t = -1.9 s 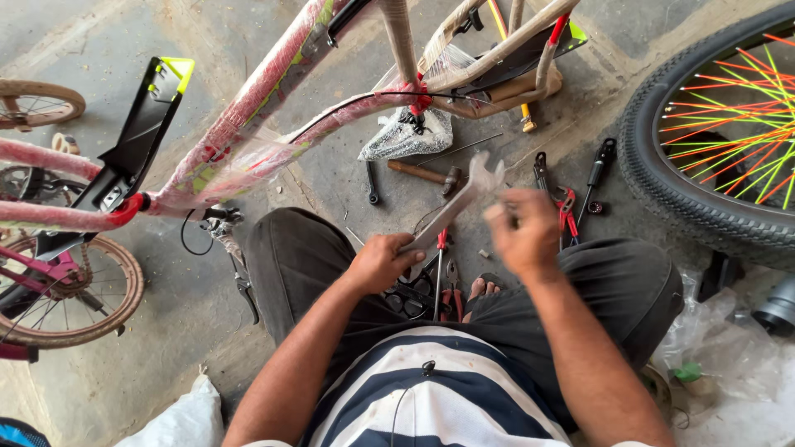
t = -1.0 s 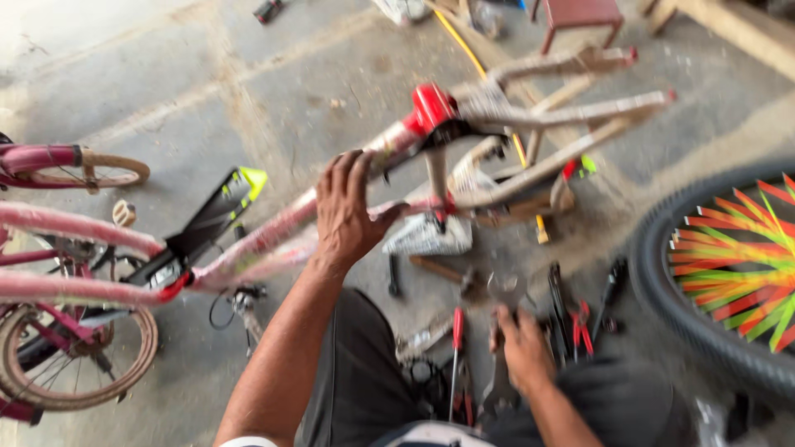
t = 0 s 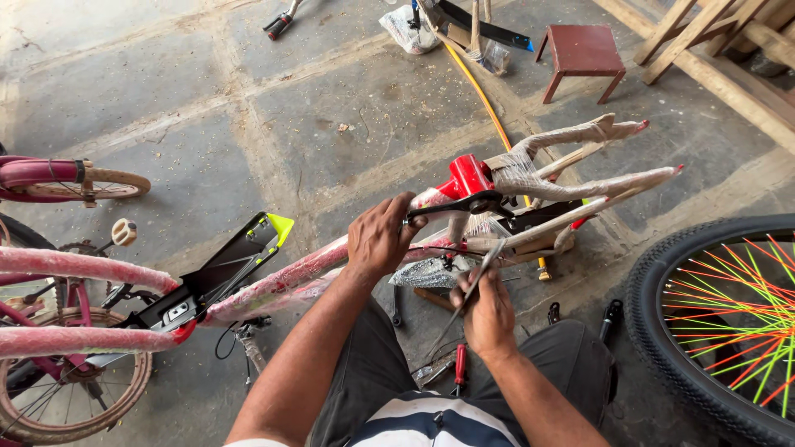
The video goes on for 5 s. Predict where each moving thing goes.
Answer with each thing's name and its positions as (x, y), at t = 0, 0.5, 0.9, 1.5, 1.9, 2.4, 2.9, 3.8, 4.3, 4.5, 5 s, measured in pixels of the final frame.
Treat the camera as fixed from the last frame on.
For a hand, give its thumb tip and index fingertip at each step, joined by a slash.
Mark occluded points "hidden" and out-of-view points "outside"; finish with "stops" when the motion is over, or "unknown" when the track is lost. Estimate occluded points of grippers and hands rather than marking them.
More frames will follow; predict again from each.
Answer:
large steel open-ended spanner: (467, 296) (423, 259) (421, 258) (432, 255) (428, 254) (538, 240) (458, 255) (514, 261) (503, 231) (508, 242) (505, 237)
right hand: (489, 268)/(476, 274) (465, 226)/(444, 227) (466, 226)/(442, 224) (471, 229)/(446, 235) (470, 226)/(444, 235) (514, 232)/(515, 227) (481, 227)/(464, 243) (493, 214)/(498, 229) (468, 215)/(497, 214) (486, 203)/(493, 208) (464, 209)/(496, 205)

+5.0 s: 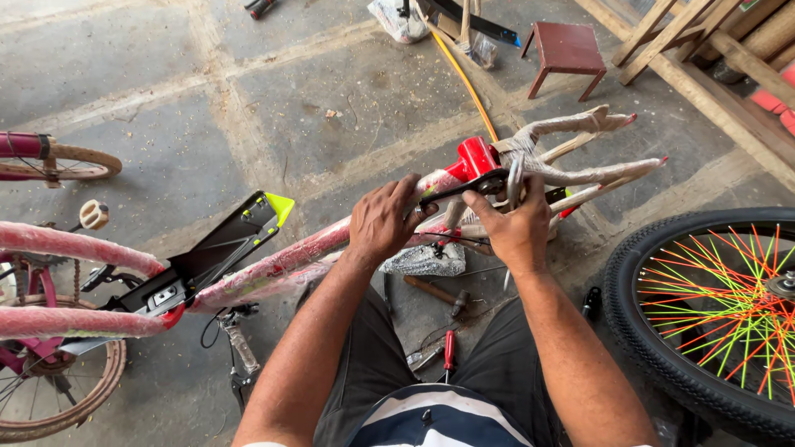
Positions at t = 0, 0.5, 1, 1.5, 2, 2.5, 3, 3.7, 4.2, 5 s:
right hand: (474, 189)/(504, 187) (491, 181)/(500, 197) (483, 186)/(503, 189) (483, 187)/(499, 192) (479, 188)/(501, 190) (473, 192)/(506, 183) (483, 184)/(498, 191) (474, 191)/(504, 190) (481, 182)/(506, 191) (475, 184)/(509, 185)

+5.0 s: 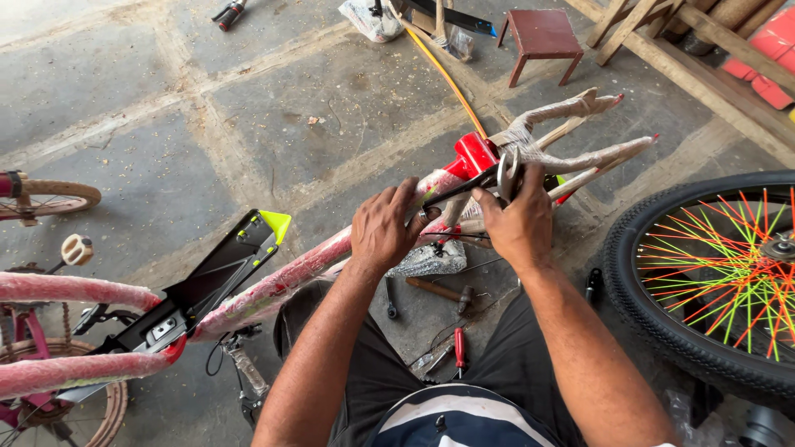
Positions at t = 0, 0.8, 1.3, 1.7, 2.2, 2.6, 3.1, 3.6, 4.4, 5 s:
large steel open-ended spanner: (512, 211) (513, 217) (532, 292) (487, 315) (456, 233) (546, 197) (562, 223) (490, 287) (447, 231) (473, 235)
black bicycle crank: (484, 178) (482, 178) (487, 177) (493, 174) (487, 175) (486, 173) (485, 167) (507, 160) (498, 173) (491, 175)
left hand: (436, 213)/(414, 181) (435, 213)/(414, 180) (435, 189)/(425, 168) (497, 161)/(465, 123) (486, 169)/(454, 142) (486, 167)/(454, 139) (480, 192)/(450, 143) (527, 204)/(490, 118) (461, 215)/(442, 180) (458, 223)/(436, 199)
right hand: (478, 181)/(511, 178) (482, 185)/(506, 187) (545, 237)/(528, 248) (482, 281)/(470, 295) (467, 218)/(455, 231) (523, 191)/(528, 189) (537, 222)/(538, 217) (488, 268)/(484, 282) (461, 221)/(444, 229) (464, 208)/(451, 211)

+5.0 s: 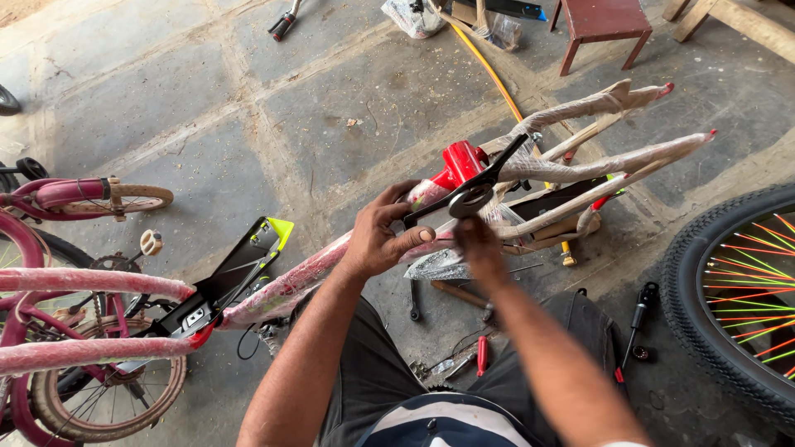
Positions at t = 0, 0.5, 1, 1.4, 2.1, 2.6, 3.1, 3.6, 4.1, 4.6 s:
large steel open-ended spanner: (476, 246) (530, 214) (471, 236) (468, 231) (615, 187) (440, 240) (439, 236) (616, 157) (523, 234) (440, 233)
left hand: (433, 239)/(423, 211) (431, 237)/(414, 218) (432, 239)/(419, 212) (432, 240)/(413, 222) (426, 233)/(419, 214) (411, 224)/(418, 208) (412, 227)/(410, 218) (415, 230)/(413, 219) (405, 207)/(411, 227) (408, 208)/(412, 233)
right hand: (465, 217)/(455, 220) (501, 221)/(516, 203) (480, 222)/(467, 234) (471, 223)/(460, 235) (537, 210)/(584, 201) (458, 225)/(443, 233) (455, 224)/(437, 235) (529, 193)/(577, 185) (503, 230)/(512, 235) (455, 220)/(438, 228)

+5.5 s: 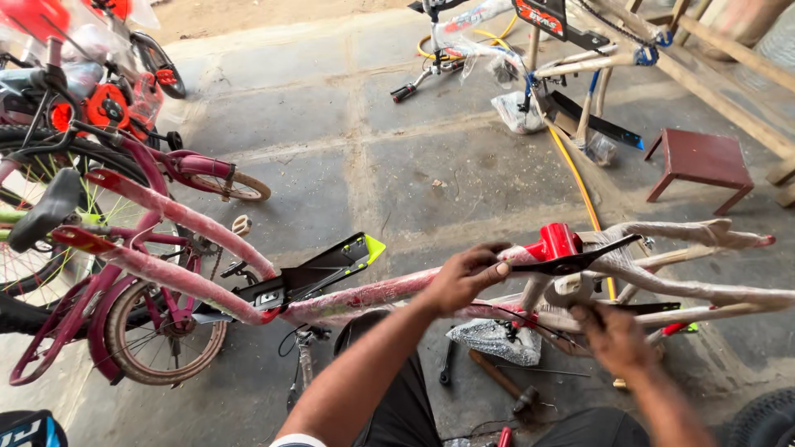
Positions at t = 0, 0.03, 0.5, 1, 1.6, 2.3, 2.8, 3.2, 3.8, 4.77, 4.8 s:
large steel open-ended spanner: (596, 317) (590, 319) (524, 337) (492, 266) (500, 246) (493, 256) (497, 256) (490, 264) (487, 276) (659, 300) (654, 294)
left hand: (502, 268)/(505, 267) (501, 270)/(498, 263) (496, 381)/(499, 347) (459, 271)/(447, 270) (484, 245)/(469, 244) (471, 255)/(460, 255) (485, 254)/(463, 255) (457, 260)/(452, 260) (463, 286)/(440, 284) (493, 298)/(490, 243) (498, 295)/(496, 242)
right hand: (578, 310)/(577, 307) (574, 314)/(569, 313) (550, 327)/(526, 336) (576, 296)/(570, 295) (578, 274)/(576, 272) (579, 272)/(580, 272) (580, 271)/(583, 272) (580, 268)/(585, 270) (606, 260)/(613, 261) (623, 297)/(636, 284) (621, 295)/(635, 278)

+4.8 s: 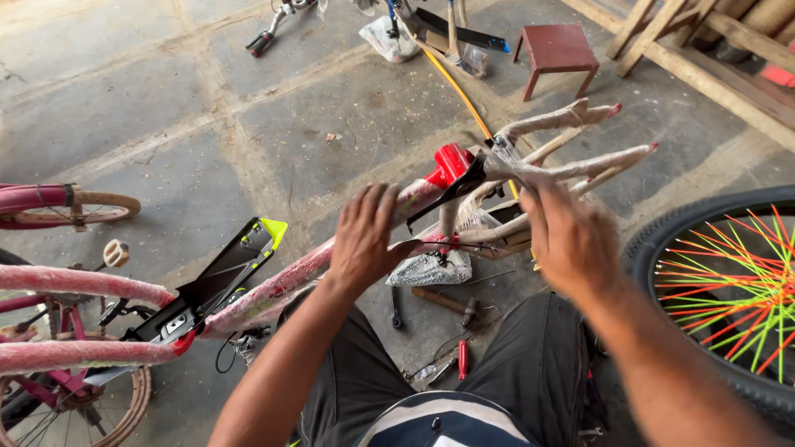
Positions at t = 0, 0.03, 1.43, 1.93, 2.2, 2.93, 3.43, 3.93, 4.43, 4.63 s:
large steel open-ended spanner: (553, 192) (547, 188) (547, 130) (546, 124) (564, 109) (553, 164) (546, 181) (579, 156) (578, 173) (571, 178)
left hand: (413, 240)/(392, 187) (416, 235)/(398, 184) (410, 207)/(398, 195) (409, 207)/(397, 199) (400, 212)/(395, 198) (402, 205)/(389, 198) (399, 204)/(388, 198) (405, 195)/(384, 200) (402, 191)/(380, 198) (395, 186)/(381, 194)
right hand: (524, 201)/(531, 184) (522, 199)/(529, 179) (538, 139)/(492, 107) (527, 150)/(493, 105) (528, 140)/(506, 96) (538, 172)/(514, 138) (525, 197)/(546, 160) (540, 171)/(534, 130) (543, 181)/(543, 141) (545, 186)/(548, 143)

